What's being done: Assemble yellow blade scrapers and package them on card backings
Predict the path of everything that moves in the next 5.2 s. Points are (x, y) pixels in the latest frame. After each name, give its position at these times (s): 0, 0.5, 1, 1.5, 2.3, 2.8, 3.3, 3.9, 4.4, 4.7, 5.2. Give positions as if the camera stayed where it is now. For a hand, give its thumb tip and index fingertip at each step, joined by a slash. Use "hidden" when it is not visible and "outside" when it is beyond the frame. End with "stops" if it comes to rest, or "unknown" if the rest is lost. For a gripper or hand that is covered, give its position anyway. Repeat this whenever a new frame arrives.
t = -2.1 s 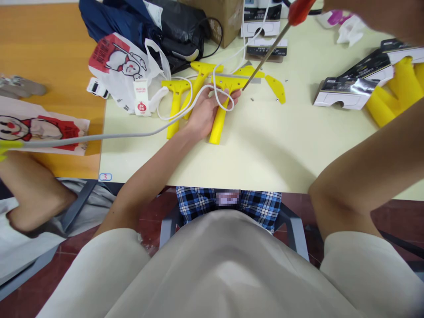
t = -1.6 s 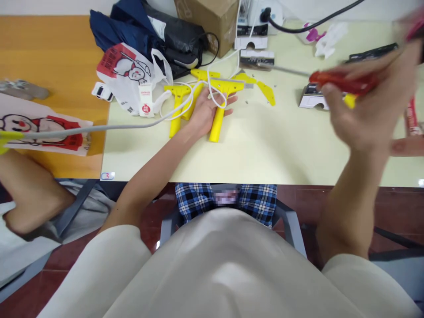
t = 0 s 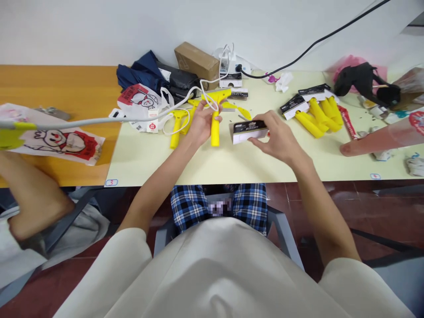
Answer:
yellow scraper with blade: (215, 115) (224, 108) (226, 107) (236, 113) (238, 122) (234, 126) (237, 125) (241, 133) (246, 135) (242, 133) (242, 134)
black and white card backing: (249, 132) (234, 134) (227, 136) (235, 137) (242, 143) (241, 143) (247, 133) (234, 116) (240, 116) (236, 117) (235, 118)
left hand: (219, 104)/(209, 102) (227, 98)/(220, 96) (230, 96)/(223, 95) (241, 104)/(231, 102) (241, 109)/(238, 97) (237, 105)/(234, 99) (237, 107)/(233, 103) (230, 106)/(230, 107) (241, 114)/(238, 111) (238, 115)/(234, 111) (237, 115)/(234, 108)
right hand: (251, 140)/(252, 120) (233, 145)/(234, 124) (230, 139)/(243, 133) (240, 135)/(247, 138) (246, 144)/(251, 134) (243, 144)/(247, 135) (244, 139)/(249, 131) (228, 124)/(235, 114) (232, 120)/(244, 114) (231, 117)/(232, 123) (232, 113)/(234, 127)

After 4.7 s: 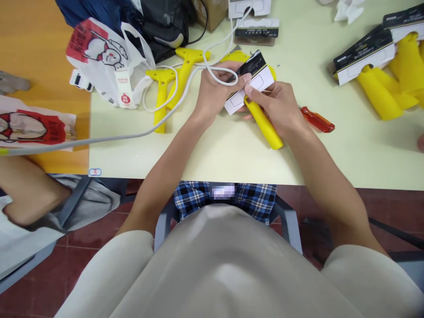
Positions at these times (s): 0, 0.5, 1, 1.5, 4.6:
yellow scraper with blade: (257, 113) (256, 114) (256, 113) (255, 109) (368, 74)
black and white card backing: (250, 84) (247, 84) (247, 81) (251, 76) (362, 41)
pink drink cup with red lid: (421, 143) (421, 143) (421, 143) (421, 143) (243, 249)
left hand: (253, 78)/(247, 71) (252, 79)/(249, 64) (249, 77)/(244, 66) (241, 54)/(241, 66) (166, 135)/(158, 120)
right hand: (240, 85)/(243, 94) (241, 75)/(245, 100) (241, 79)/(244, 94) (256, 71)/(253, 85) (237, 200)/(245, 188)

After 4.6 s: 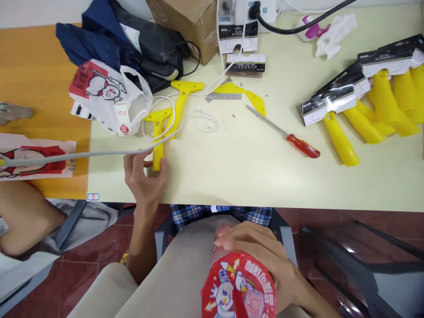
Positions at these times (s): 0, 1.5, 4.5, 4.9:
pink drink cup with red lid: (235, 278) (233, 285) outside outside
yellow scraper handle: (180, 104) (171, 112) (233, 157) (233, 157)
left hand: (162, 161)/(155, 149) (166, 147)/(167, 133) (225, 101)/(224, 103) (219, 111)/(220, 107)
right hand: (225, 240)/(236, 218) outside/(220, 278) unknown

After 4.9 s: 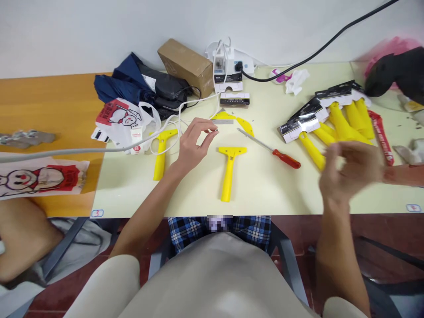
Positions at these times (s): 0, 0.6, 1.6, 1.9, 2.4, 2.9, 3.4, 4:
yellow scraper handle: (229, 170) (229, 170) (222, 159) (216, 161) (225, 149) (228, 159) (226, 146) (229, 138)
yellow clamp plate: (246, 126) (242, 123) (242, 129) (244, 126) (242, 129) (229, 138) (242, 130) (248, 124)
left hand: (216, 132)/(217, 130) (216, 140)/(221, 143) (223, 155)/(234, 146) (221, 155)/(230, 137) (223, 136)/(224, 128) (226, 142)/(225, 136) (235, 252)/(243, 243) unknown
right hand: (340, 141)/(328, 137) (244, 129)/(247, 124) (237, 133)/(242, 131) (243, 134)/(239, 128) (244, 135)/(240, 120) (228, 147)/(233, 143) (241, 129)/(238, 137) (249, 123)/(246, 133)

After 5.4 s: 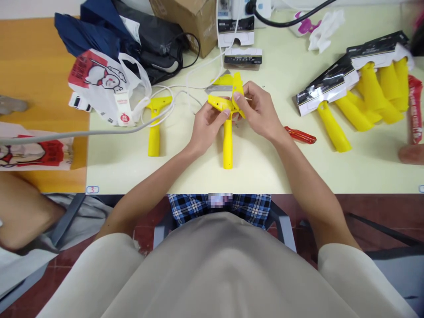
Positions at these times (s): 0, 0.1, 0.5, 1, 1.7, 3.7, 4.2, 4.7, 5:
yellow scraper handle: (228, 128) (224, 131) (218, 135) (219, 133) (221, 134) (263, 105) (257, 112) (252, 114) (256, 111)
yellow clamp plate: (238, 92) (245, 85) (246, 78) (228, 107) (221, 108) (265, 76) (252, 87) (247, 90) (253, 87)
left hand: (230, 112)/(228, 102) (229, 113)/(226, 103) (225, 108)/(227, 109) (211, 93)/(225, 102) (219, 104)/(228, 97) (233, 127)/(238, 122) (235, 126)/(233, 126) (231, 124)/(227, 122) (225, 97)/(223, 94)
right hand: (234, 95)/(239, 104) (240, 88)/(244, 99) (249, 86)/(241, 81) (228, 106)/(232, 105) (225, 106)/(228, 99) (273, 70)/(267, 88) (256, 74)/(257, 92) (255, 78)/(252, 92) (262, 75)/(257, 92)

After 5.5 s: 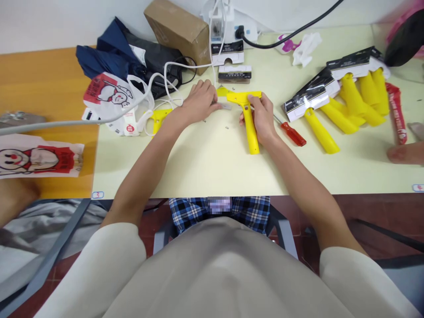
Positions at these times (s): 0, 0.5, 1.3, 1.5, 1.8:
yellow scraper handle: (249, 119) (247, 119) (233, 134) stops
yellow clamp plate: (244, 97) (242, 97) (218, 119) (217, 121) (216, 122)
grey metal blade: (225, 106) (209, 64) (214, 106) stops
left hand: (224, 110)/(213, 102) (211, 75)/(201, 74) (220, 107)/(215, 119) (219, 108)/(215, 115) (222, 111)/(217, 115)
right hand: (249, 85)/(248, 101) (248, 85)/(246, 101) (218, 118)/(219, 119) (216, 121)/(219, 125) (213, 125)/(218, 129)

